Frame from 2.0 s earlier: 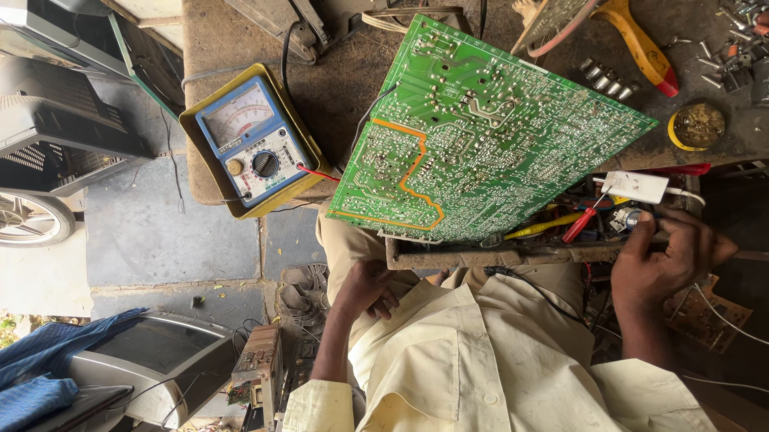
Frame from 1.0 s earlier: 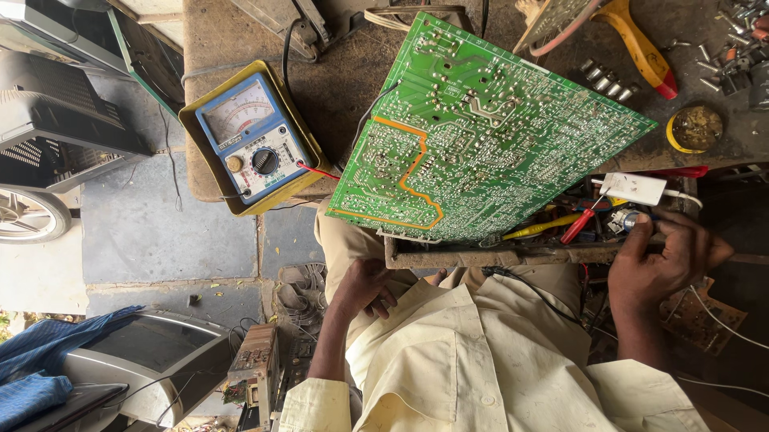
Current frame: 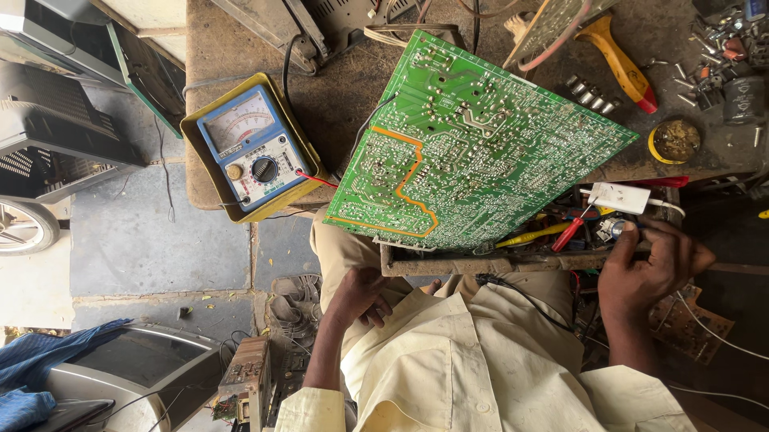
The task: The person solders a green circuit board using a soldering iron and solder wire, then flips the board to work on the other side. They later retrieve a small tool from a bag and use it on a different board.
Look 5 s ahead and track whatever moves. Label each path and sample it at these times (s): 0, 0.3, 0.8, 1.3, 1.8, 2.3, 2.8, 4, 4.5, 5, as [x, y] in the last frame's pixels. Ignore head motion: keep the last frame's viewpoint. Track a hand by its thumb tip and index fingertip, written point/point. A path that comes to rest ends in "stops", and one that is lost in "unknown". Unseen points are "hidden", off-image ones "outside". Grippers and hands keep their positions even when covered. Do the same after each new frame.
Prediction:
blue solder wire spool: [616, 228] [616, 228] [616, 228] [627, 227] [646, 256] [508, 289] [497, 291] [408, 300] [408, 310] [381, 312]
left hand: [386, 274]/[390, 279] [387, 274]/[390, 280] [388, 274]/[390, 279] [388, 272]/[390, 279] [423, 305]/[412, 309] [513, 305]/[518, 257] [519, 309]/[507, 276] [424, 297]/[425, 295] [427, 310]/[425, 305] [400, 306]/[406, 298]
right hand: [634, 238]/[633, 245] [634, 238]/[633, 245] [631, 237]/[631, 244] [634, 238]/[635, 241] [657, 267]/[653, 262] [527, 291]/[528, 279] [519, 294]/[528, 285] [737, 255]/outside [675, 236]/[712, 226] outside

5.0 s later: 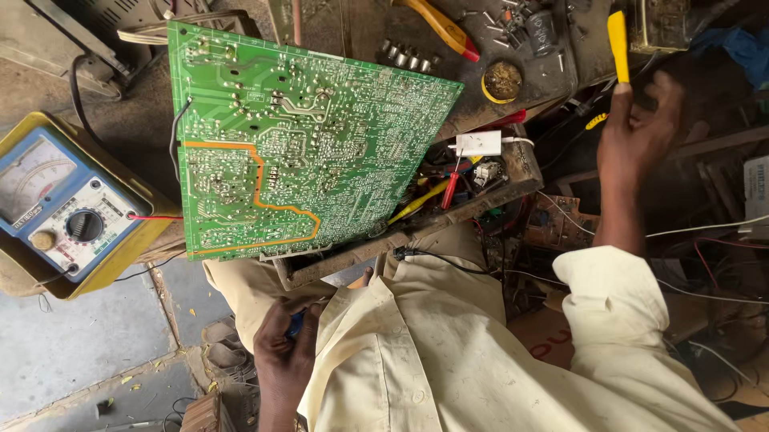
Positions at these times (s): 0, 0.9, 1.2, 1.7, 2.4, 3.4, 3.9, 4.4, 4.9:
yellow-handled soldering iron: [616, 24] [648, 89] [538, 130] [520, 124] [541, 82] [558, 59] [570, 40] [580, 34] [585, 24]
blue solder wire spool: [297, 324] [314, 248] hidden hidden hidden hidden hidden hidden hidden
left hand: [317, 310]/[320, 301] [319, 221]/[302, 206] [324, 168]/[308, 149] [315, 156]/[304, 135] [326, 142]/[319, 130] [343, 119]/[338, 111] [346, 120]/[341, 107] [350, 121]/[341, 105] [349, 119]/[342, 98]
right hand: [624, 94]/[658, 77] [671, 134]/[673, 121] [581, 141]/[587, 135] [560, 136]/[571, 127] [598, 89]/[609, 77] [623, 62]/[618, 45] [637, 39]/[630, 25] [641, 10]/[645, 10] outside/[616, 2]

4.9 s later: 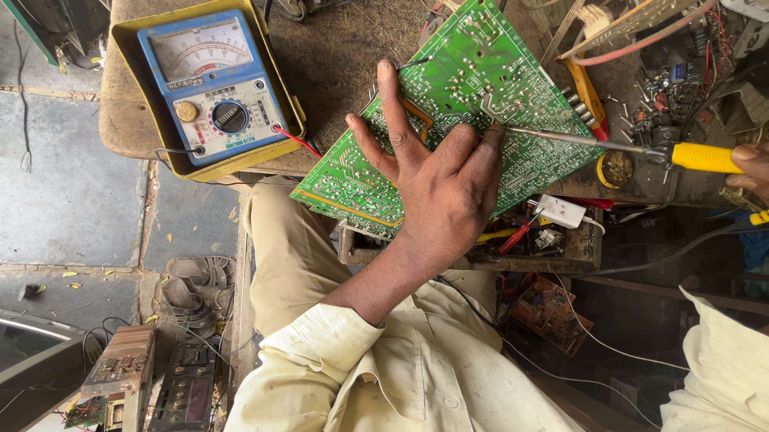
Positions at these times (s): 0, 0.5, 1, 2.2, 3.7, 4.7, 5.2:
yellow-handled soldering iron: [675, 155] [673, 159] [673, 156] [680, 163] hidden hidden [722, 158]
blue solder wire spool: hidden hidden hidden [266, 262] [281, 254] [280, 266] [440, 304]
left hand: [495, 142]/[501, 123] [494, 143]/[497, 127] [495, 147]/[498, 129] [278, 238]/[276, 236] [289, 234]/[287, 232] [298, 249]/[295, 252] [478, 327]/[444, 237]
right hand: [705, 141]/[703, 149] [706, 165]/[705, 188] [704, 152]/[705, 161] [734, 201]/[732, 192] unknown

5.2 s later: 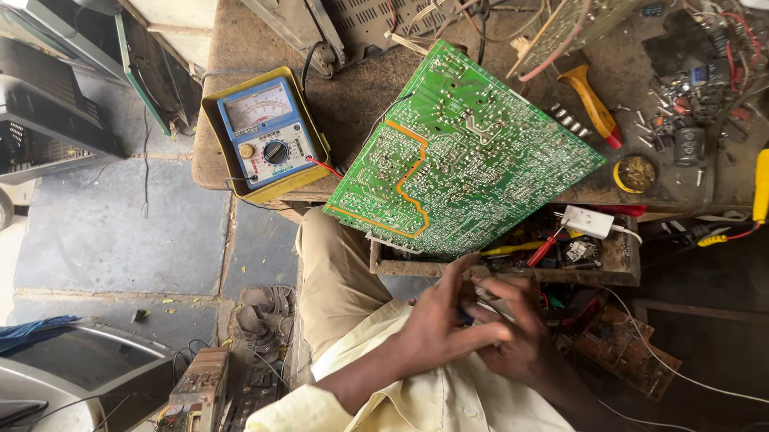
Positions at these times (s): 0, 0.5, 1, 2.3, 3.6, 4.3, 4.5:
yellow-handled soldering iron: [763, 162] [763, 162] [763, 162] [763, 162] [604, 241] [521, 196] [516, 198]
blue solder wire spool: [464, 316] [542, 256] [564, 228] [538, 219] stops
left hand: [502, 338]/[469, 253] [504, 346]/[468, 250] [395, 236]/[372, 201] [356, 112]/[370, 103] [402, 106]/[398, 88] [406, 105]/[404, 91] [406, 106]/[404, 92]
right hand: [467, 334]/[472, 298] [538, 267]/[554, 252] [551, 236]/[574, 219] [714, 218]/outside [644, 276]/[658, 266] [551, 230]/[563, 219] [550, 229]/[554, 221]

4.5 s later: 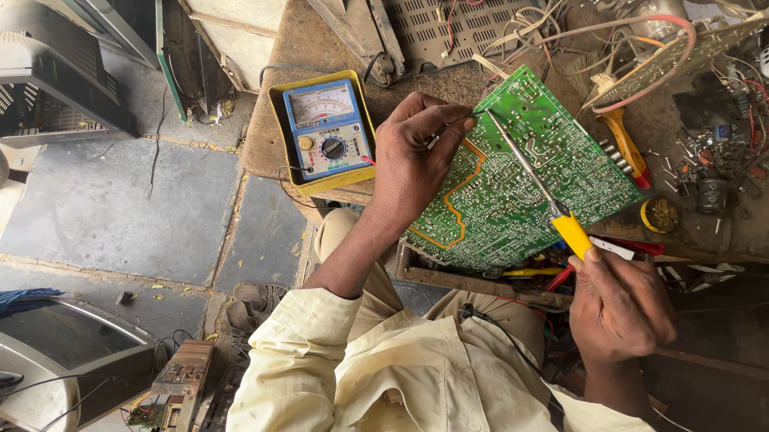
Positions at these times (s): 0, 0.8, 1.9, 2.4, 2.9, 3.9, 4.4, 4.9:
green circuit board: [519, 178] [519, 178] [519, 178] [519, 178] [519, 178] [523, 188] [572, 226] [593, 195]
yellow-handled soldering iron: [561, 222] [546, 225] outside hidden hidden hidden hidden hidden
left hand: [468, 125]/[468, 112] [464, 125]/[464, 110] [294, 297]/[293, 284] [322, 212]/[278, 164] [328, 189]/[298, 158] [418, 151]/[424, 137] [386, 191]/[380, 181] [390, 193]/[400, 179]
right hand: [583, 256]/[593, 248] [560, 268]/[558, 257] outside unknown

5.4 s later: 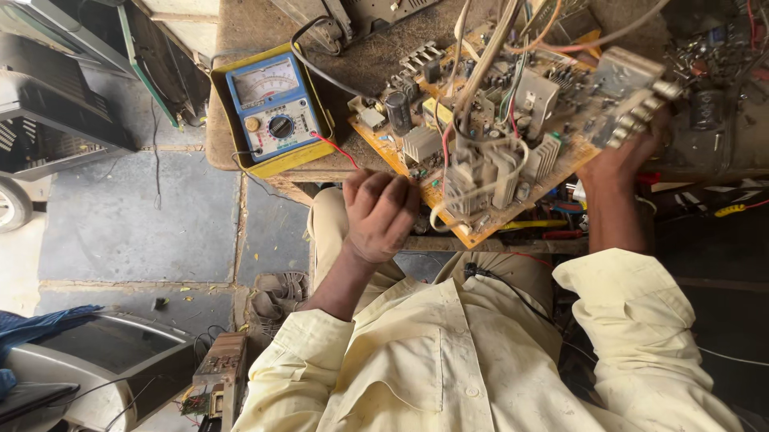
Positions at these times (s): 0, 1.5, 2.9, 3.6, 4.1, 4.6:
green circuit board: [505, 126] [488, 114] [464, 89] [446, 81] [433, 81] [425, 85]
left hand: [417, 202]/[416, 183] [413, 203]/[405, 177] [449, 201]/[452, 176] [443, 199]/[442, 176] [436, 199]/[435, 172] [425, 192]/[423, 167]
right hand: [664, 95]/[627, 75] [627, 133]/[642, 107] [628, 41]/[622, 16] [656, 52]/[650, 40] [664, 58]/[665, 46] [664, 61]/[650, 70]

